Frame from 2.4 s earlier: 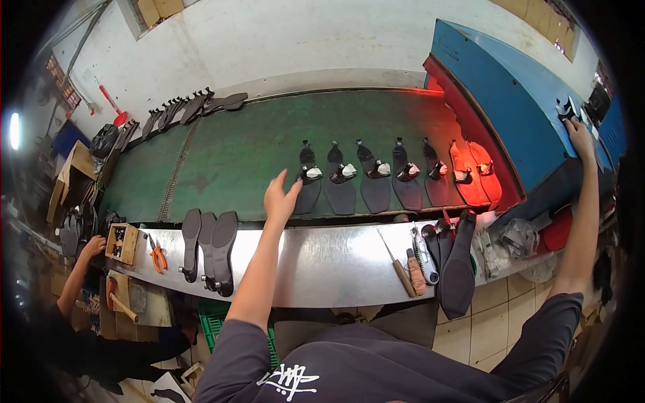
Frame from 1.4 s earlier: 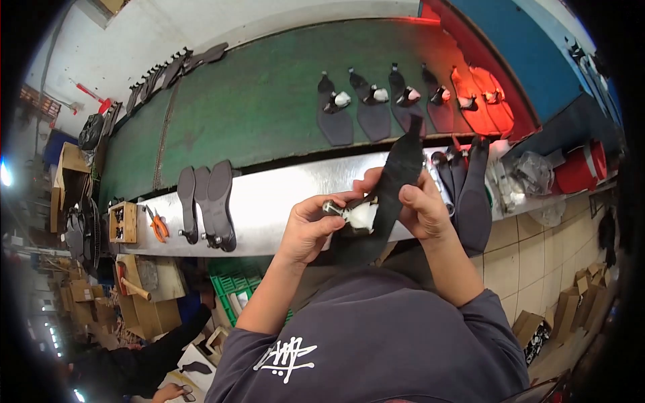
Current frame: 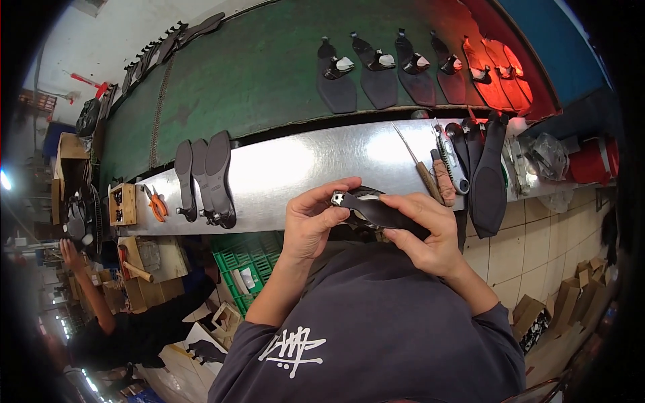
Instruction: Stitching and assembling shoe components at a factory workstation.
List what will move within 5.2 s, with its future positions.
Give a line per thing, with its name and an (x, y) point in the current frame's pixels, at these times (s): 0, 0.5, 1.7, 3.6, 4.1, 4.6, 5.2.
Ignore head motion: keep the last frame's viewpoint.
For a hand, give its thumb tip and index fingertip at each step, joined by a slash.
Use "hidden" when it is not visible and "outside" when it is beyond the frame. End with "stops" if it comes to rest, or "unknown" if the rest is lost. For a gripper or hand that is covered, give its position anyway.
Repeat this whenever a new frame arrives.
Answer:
black shoe sole: (393, 216) (391, 227) (389, 227) (385, 231) (375, 232) (375, 213) (324, 160)
black shoe heel: (353, 200) (356, 209) (359, 213) (341, 222) (341, 225) (324, 217) (300, 208)
wooden-handled awl: (419, 165) (419, 165) (419, 165) (419, 165) (419, 165) (419, 165) (375, 173)
left hand: (345, 216)/(345, 186) (346, 226)/(349, 197) (345, 219)/(359, 189) (338, 218)/(353, 202) (349, 216)/(355, 216) (327, 208)/(330, 204) (293, 191)/(303, 186)
right hand: (392, 232)/(387, 198) (392, 234)/(383, 203) (383, 226)/(377, 207) (372, 230)/(382, 223) (369, 228)/(379, 221) (372, 203)/(369, 191) (391, 187)/(380, 173)

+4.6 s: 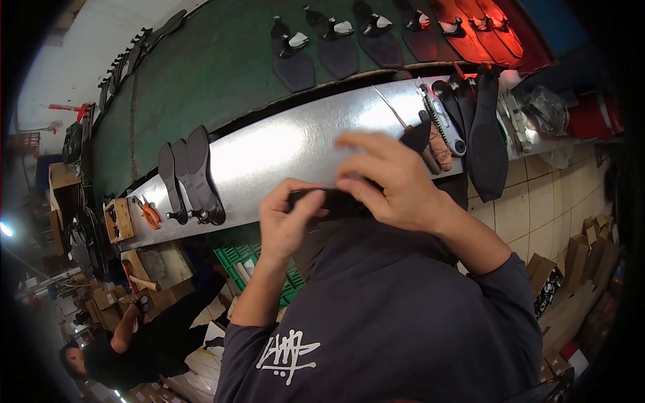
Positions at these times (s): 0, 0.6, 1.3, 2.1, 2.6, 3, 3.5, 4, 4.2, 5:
black shoe sole: (368, 186) (306, 139) (334, 128) (364, 131) (304, 114) (258, 124) (286, 124) (278, 129) (279, 135) (281, 139)
black shoe heel: (307, 201) (288, 194) (315, 193) (297, 192) (302, 195) (318, 187) (319, 184) (315, 183) (318, 177) (338, 169)
wooden-handled awl: (403, 123) (358, 145) (348, 169) (341, 199) (334, 203) (334, 196) (321, 245) (326, 223) (328, 208) (349, 176)
left hand: (310, 191)/(313, 187) (275, 178)/(286, 170) (299, 162)/(311, 165) (234, 190)/(293, 182) (254, 155)/(290, 166) (258, 166)/(309, 156) (266, 153)/(310, 165) (263, 156)/(302, 160) (262, 158)/(302, 147) (311, 166)/(320, 143)
right hand: (356, 180)/(350, 167) (378, 157)/(363, 144) (356, 174)/(339, 160) (350, 198)/(339, 195) (341, 212)/(342, 208) (342, 199)/(345, 197) (336, 236)/(337, 233) (335, 226)/(336, 221) (336, 215)/(326, 184) (355, 176)/(337, 154)

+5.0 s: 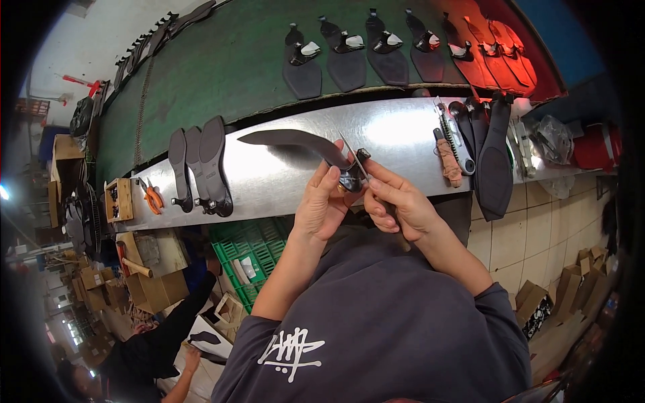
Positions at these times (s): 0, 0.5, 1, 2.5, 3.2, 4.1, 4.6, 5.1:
black shoe sole: (300, 138) (274, 177) (278, 163) (213, 163) stops
black shoe heel: (353, 174) (354, 181) (352, 191) (219, 207) stops
black shoe sole: (300, 66) (300, 66) (300, 66) (300, 66) (337, 84) (418, 172) (364, 142) (364, 142)
black shoe heel: (304, 51) (304, 51) (304, 51) (285, 49) (318, 59) (337, 161) (296, 185) (306, 186)
wooden-handled awl: (368, 180) (362, 191) (364, 184) (409, 123) (419, 120) (425, 133) (417, 126) (375, 180)
left hand: (332, 166)/(341, 146) (351, 195)/(330, 156) (340, 193)/(332, 162) (286, 60)/(268, 51) (311, 82)/(305, 68) (316, 157)/(339, 144) (285, 162)/(318, 155) (299, 163)/(327, 167)
right hand: (373, 181)/(357, 159) (363, 192)/(348, 168) (366, 190)/(351, 179) (415, 133)/(410, 117) (423, 141)/(422, 116) (394, 161)/(383, 146) (403, 126)/(414, 100) (384, 183)/(363, 162)

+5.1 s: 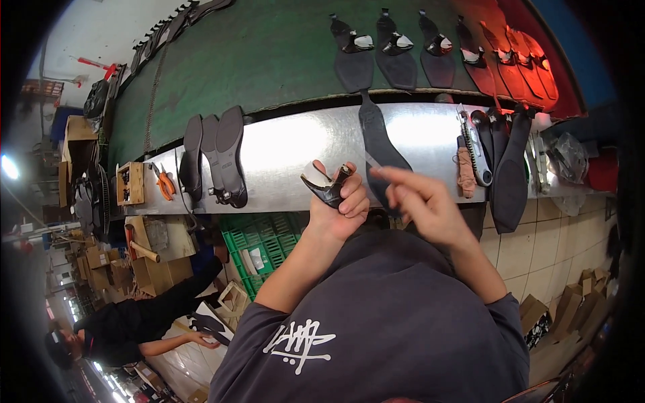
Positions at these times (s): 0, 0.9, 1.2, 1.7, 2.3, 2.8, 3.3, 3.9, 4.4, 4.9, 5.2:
black shoe heel: (328, 186) (344, 197) (346, 198) (370, 192) (371, 177) (377, 171) (377, 172) (377, 196) (370, 177) (334, 175) (338, 182)
wooden-handled awl: (395, 184) (366, 219) (366, 216) (389, 186) (401, 197) (388, 207) (397, 202) (394, 221) (402, 197) (435, 137) (439, 144)
left hand: (319, 161)/(347, 167) (296, 167)/(346, 191) (299, 168)/(349, 191) (353, 171)/(379, 181) (349, 169)/(364, 165) (353, 169)/(373, 173) (357, 183)/(370, 155) (358, 224)/(369, 169) (354, 199)/(357, 158) (313, 178)/(319, 168) (326, 186)/(326, 169)
right hand: (403, 188)/(384, 165) (369, 223)/(359, 176) (368, 220)/(364, 176) (389, 189)/(378, 157) (399, 193)/(387, 167) (384, 205)/(383, 166) (395, 207)/(384, 173) (392, 227)/(375, 191) (402, 198)/(389, 171) (402, 137)/(411, 123) (373, 140)/(392, 135)

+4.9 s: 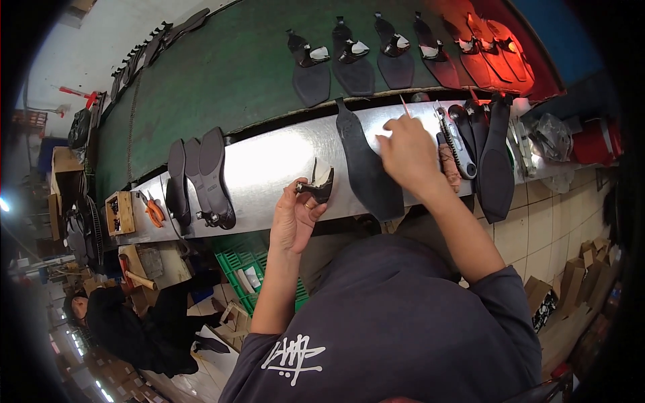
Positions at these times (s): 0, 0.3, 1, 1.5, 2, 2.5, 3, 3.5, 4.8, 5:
black shoe sole: (365, 164) (366, 167) (374, 215) (371, 221) (376, 219) (384, 221) (387, 221) (385, 219) stops
black shoe heel: (319, 185) (323, 193) (340, 211) (339, 208) (340, 209) (345, 213) (345, 215) (350, 218) (350, 207) (347, 206)
left hand: (298, 191)/(303, 180) (311, 198)/(309, 181) (329, 213)/(327, 190) (334, 219)/(328, 195) (336, 220)/(332, 196) (338, 226)/(338, 201) (331, 230)/(337, 205) (338, 230)/(348, 207) (343, 211)/(348, 185) (341, 209)/(345, 183)
right hand: (382, 140)/(390, 125) (354, 147)/(372, 139) (380, 244)/(387, 211) (382, 236)/(372, 197) (383, 231)/(372, 196) (380, 239)/(370, 200) (380, 233)/(367, 204) (378, 234)/(367, 203) (372, 232)/(370, 218) (371, 227)/(370, 217)

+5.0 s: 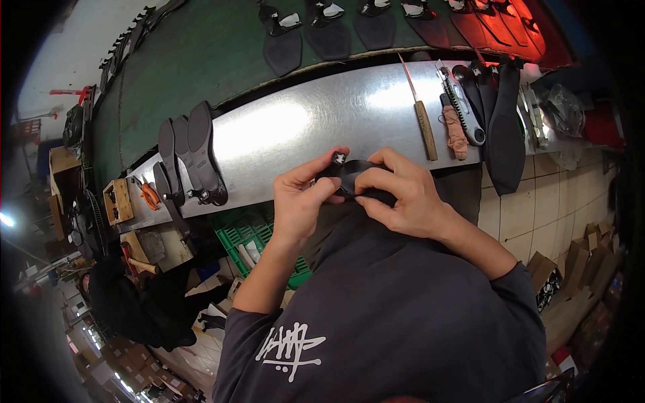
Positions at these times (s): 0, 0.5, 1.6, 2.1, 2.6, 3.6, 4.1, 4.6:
black shoe sole: (378, 187) (376, 190) (379, 202) (355, 151) (323, 115) (376, 135) (380, 149) (376, 135)
black shoe heel: (341, 175) (337, 184) (337, 199) (275, 191) (295, 179) (314, 181) (305, 186) (294, 181)
wooden-handled awl: (419, 104) (419, 104) (419, 104) (420, 91) (371, 152) (353, 195) (359, 183) (342, 228)
left hand: (334, 179)/(338, 151) (321, 170)/(333, 152) (343, 191)/(347, 187) (274, 175)/(281, 164) (283, 158)/(297, 151) (264, 158)/(318, 162) (238, 181)/(312, 171) (234, 163)/(293, 168)
right hand: (368, 199)/(366, 188) (369, 194)/(366, 175) (369, 196)/(368, 184) (407, 103)/(402, 85) (379, 161)/(357, 134) (354, 198)/(341, 170) (362, 191)/(358, 183) (352, 228)/(346, 222)

